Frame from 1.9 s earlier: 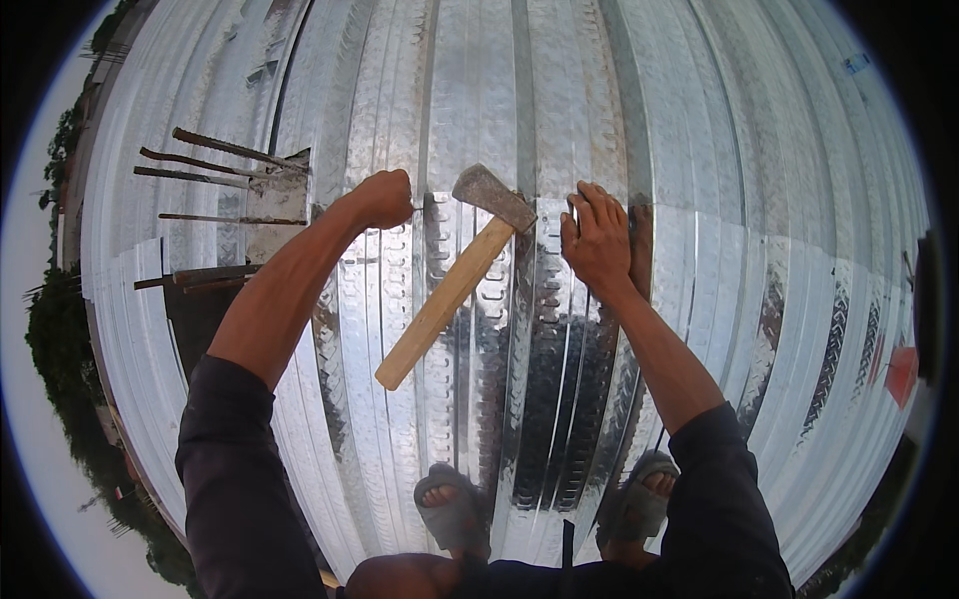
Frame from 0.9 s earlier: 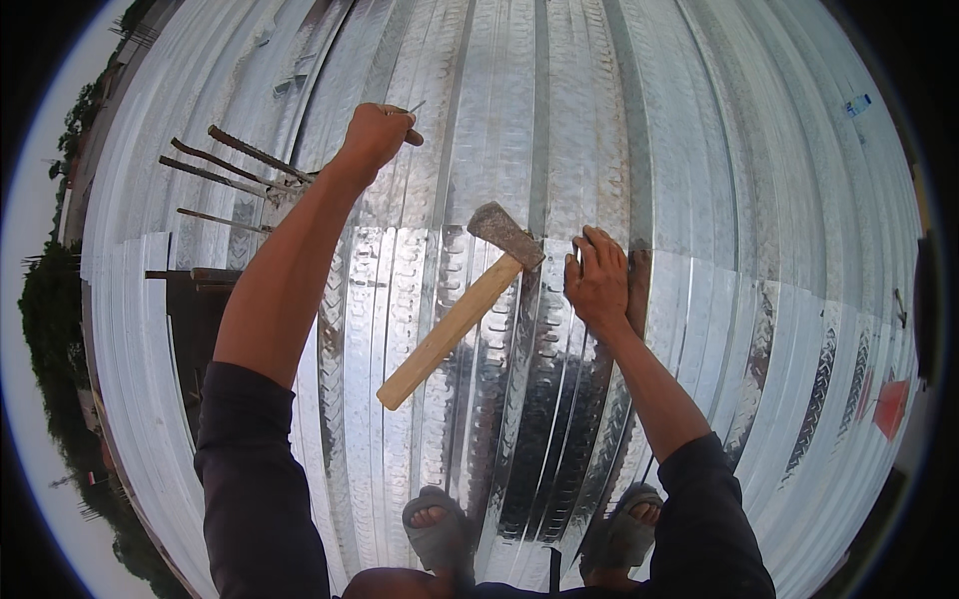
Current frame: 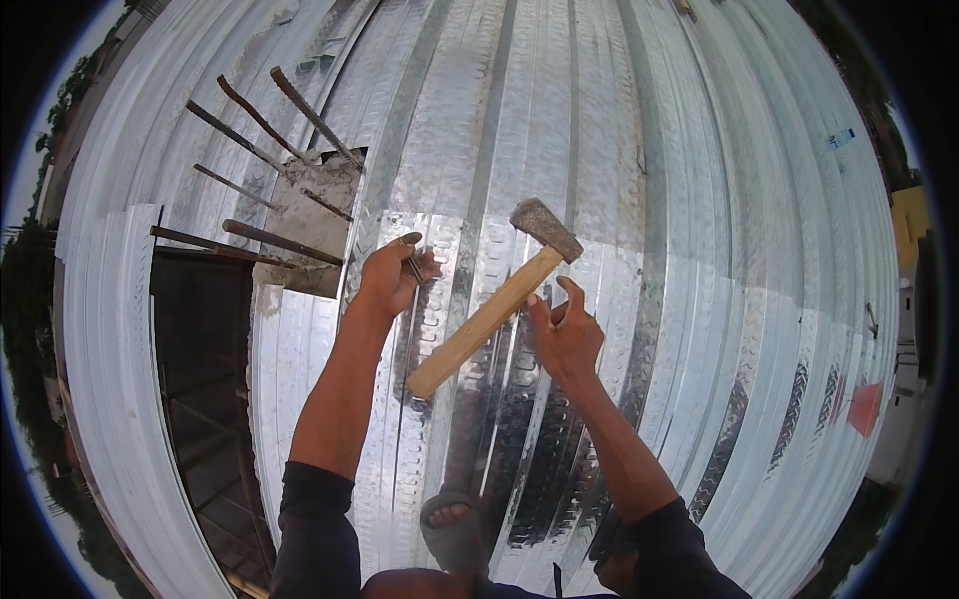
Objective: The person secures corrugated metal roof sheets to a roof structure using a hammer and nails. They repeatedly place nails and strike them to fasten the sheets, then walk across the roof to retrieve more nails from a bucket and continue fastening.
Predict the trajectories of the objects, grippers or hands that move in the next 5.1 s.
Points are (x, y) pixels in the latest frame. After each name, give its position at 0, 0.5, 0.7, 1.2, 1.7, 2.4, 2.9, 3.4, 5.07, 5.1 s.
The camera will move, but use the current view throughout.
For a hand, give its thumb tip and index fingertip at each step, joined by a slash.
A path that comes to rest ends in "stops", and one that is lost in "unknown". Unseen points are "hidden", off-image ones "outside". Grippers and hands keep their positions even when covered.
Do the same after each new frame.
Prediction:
hatchet with wooden handle: (503, 301) (573, 327) (591, 361) (573, 354) (744, 48) (599, 67) (542, 86) (529, 142) (522, 256) (520, 256)
handful of nails: (415, 267) (430, 243) (436, 259) (430, 210) (450, 216) (451, 219) (451, 221) (457, 221) (482, 271) (483, 274)
left hand: (410, 245)/(419, 235) (432, 240)/(431, 238) (430, 265)/(430, 260) (442, 205)/(439, 199) (460, 211)/(455, 201) (457, 216)/(456, 206) (458, 216)/(456, 208) (460, 215)/(460, 206) (465, 238)/(472, 235) (469, 241)/(476, 237)
right hand: (531, 303)/(562, 280) (550, 344)/(579, 304) (581, 390)/(569, 351) (553, 399)/(562, 391) (641, 128)/(633, 89) (510, 144)/(545, 141) (488, 155)/(521, 160) (501, 188)/(523, 197) (493, 304)/(514, 291) (492, 303)/(512, 289)

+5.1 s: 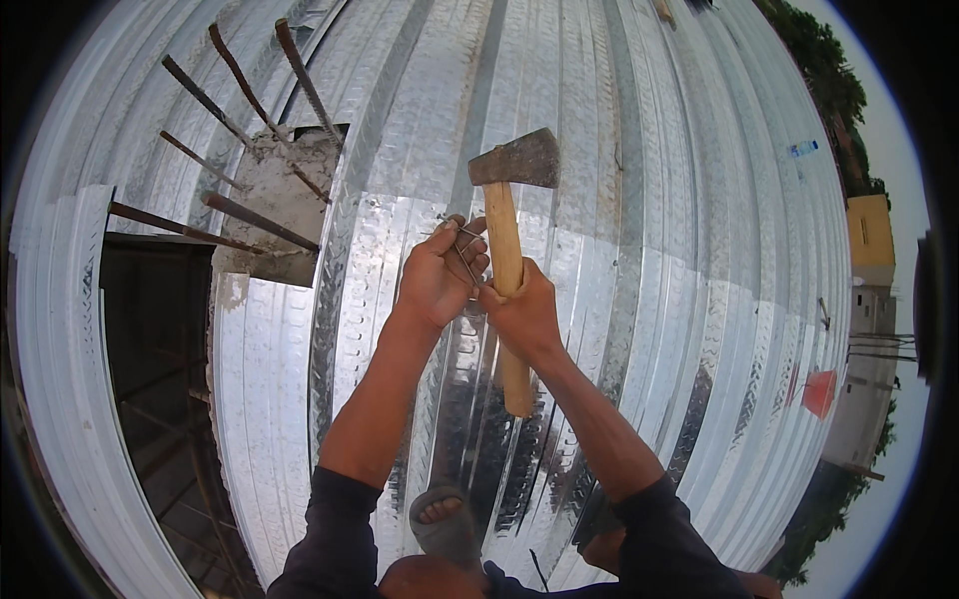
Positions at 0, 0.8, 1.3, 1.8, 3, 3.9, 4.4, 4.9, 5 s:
hatchet with wooden handle: (505, 240) (530, 246) (524, 256) (579, 151) (485, 233) (510, 208) (496, 241) (543, 211) (512, 263)
handful of nails: (465, 258) (468, 283) (415, 201) hidden hidden hidden hidden hidden hidden
single steel nail: (462, 231) (483, 275) (423, 197) (429, 196) (437, 194) (442, 197) (443, 199) (418, 203) (418, 203)
left hand: (450, 223)/(459, 220) (472, 289)/(479, 262) (420, 191)/(420, 186) (428, 200)/(426, 187) (436, 200)/(439, 187) (439, 201)/(440, 189) (447, 199)/(447, 191) (328, 359)/(322, 331) (299, 429)/(293, 405)
right hand: (479, 287)/(497, 273) (497, 276)/(512, 272) (502, 281)/(513, 287) (519, 220)/(545, 197) (487, 247)/(512, 247) (492, 240)/(514, 239) (491, 264)/(514, 261) (510, 271)/(517, 264) (473, 328)/(480, 329)

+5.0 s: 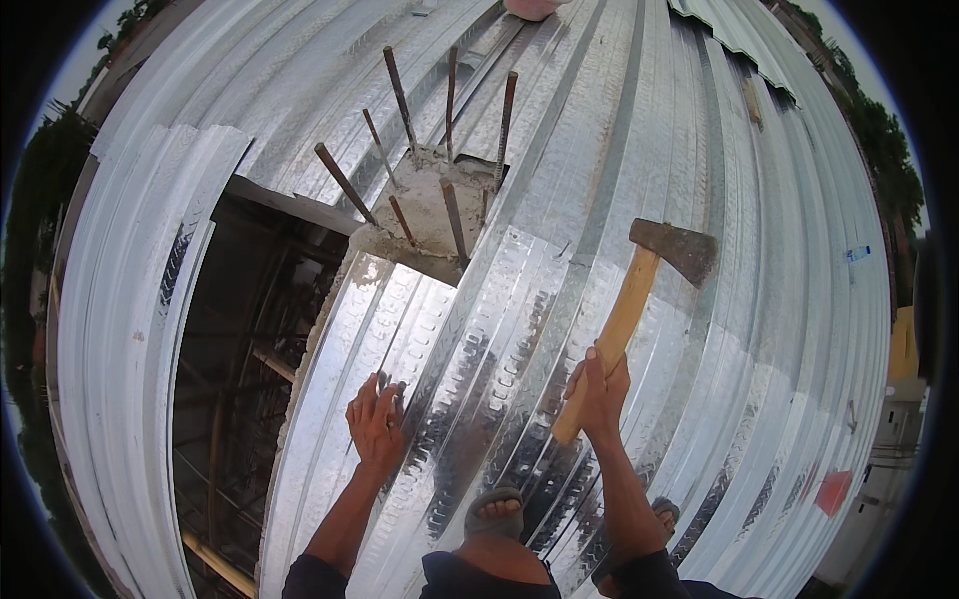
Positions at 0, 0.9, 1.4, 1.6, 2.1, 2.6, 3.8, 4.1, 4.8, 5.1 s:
hatchet with wooden handle: (626, 310) (566, 290) (663, 241) (561, 283) (641, 247) (812, 146) (619, 233) (825, 183) (760, 204) (605, 266)
left hand: (390, 410)/(393, 388) (375, 451)/(375, 433) (375, 455)/(375, 437) (374, 451)/(374, 432) (377, 457)/(377, 438) (368, 456)/(369, 436) (373, 454)/(374, 433) (367, 457)/(368, 438) (375, 456)/(375, 436) (372, 451)/(372, 431)
right hand: (589, 352)/(590, 356) (547, 321)/(565, 324) (600, 279)/(618, 282) (542, 311)/(558, 316) (590, 285)/(610, 287) (709, 166)/(716, 184) (589, 282)/(600, 292) (694, 187)/(704, 202) (646, 238)/(662, 246) (572, 307)/(576, 317)

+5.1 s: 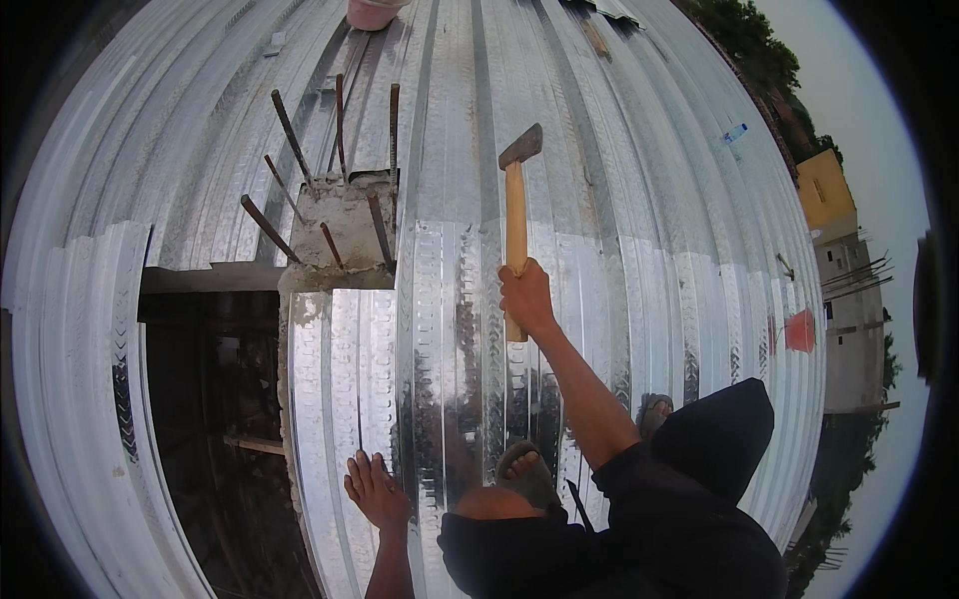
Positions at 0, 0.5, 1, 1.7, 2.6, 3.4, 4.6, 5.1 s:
hatchet with wooden handle: (517, 225) (493, 273) (717, 105) (652, 150) (488, 256) (606, 123) (591, 155) (491, 275)
right hand: (501, 269)/(508, 276) (483, 312)/(499, 311) (582, 138)/(599, 141) (542, 215)/(556, 215) (476, 303)/(489, 303) (527, 197)/(541, 205) (518, 226)/(535, 233) (473, 349)/(479, 345)

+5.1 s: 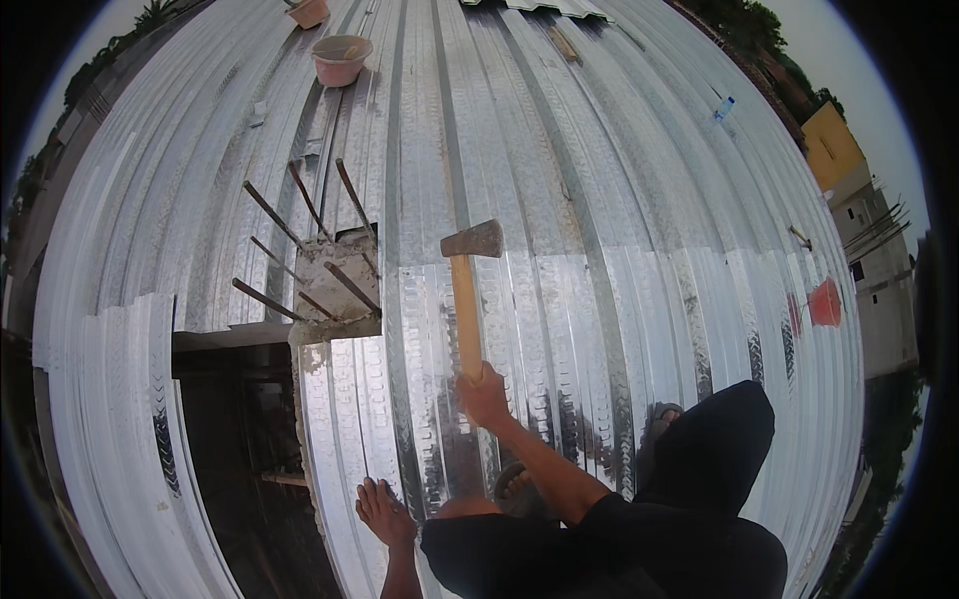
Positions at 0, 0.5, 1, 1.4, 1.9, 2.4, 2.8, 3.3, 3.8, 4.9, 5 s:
hatchet with wooden handle: (466, 307) (541, 320) (744, 332) (832, 501) outside (840, 489) (842, 442) (873, 396) (873, 413) (850, 418) (850, 413)
left hand: (390, 500)/(379, 484) (406, 496)/(396, 488) (414, 463)/(419, 461) (466, 522)/(447, 500) (768, 204)/(745, 214) (835, 228)/(820, 234) (805, 189)/(793, 193) (869, 205)/(863, 208) (853, 278)/(848, 281) (815, 312)/(813, 315) (815, 311)/(813, 315)
right hand: (457, 378)/(466, 374) (525, 327)/(529, 331) (745, 306)/(742, 311) (827, 529)/(821, 530) outside (840, 489)/(830, 503) (846, 441)/(836, 450) (875, 383)/(870, 399) (872, 403)/(871, 409) (855, 405)/(855, 410) (854, 400)/(855, 406)

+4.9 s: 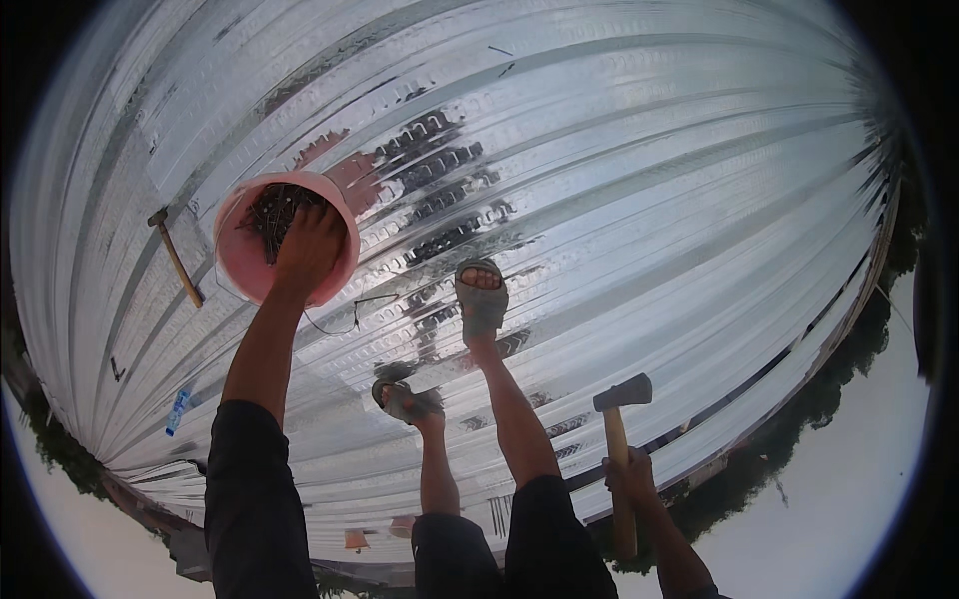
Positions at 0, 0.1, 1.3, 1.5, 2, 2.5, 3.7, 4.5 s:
hatchet with wooden handle: (617, 449) (612, 446) (578, 467) (541, 489) (527, 488) (551, 483) (508, 526) (706, 476)
handful of nails: hidden hidden hidden hidden (283, 230) (262, 250) hidden hidden
left hand: (330, 235)/(332, 216) (329, 240)/(333, 220) (337, 241)/(339, 222) (340, 231)/(338, 215) (282, 214)/(282, 210) (245, 228)/(262, 229) (157, 389)/(172, 423) (858, 80)/(828, 89)
right hand: (604, 463)/(609, 467) (598, 461)/(604, 465) (565, 477)/(569, 481) (532, 494)/(534, 501) (514, 497)/(520, 500) (535, 492)/(542, 494) (493, 538)/(493, 538) (698, 487)/(686, 484)

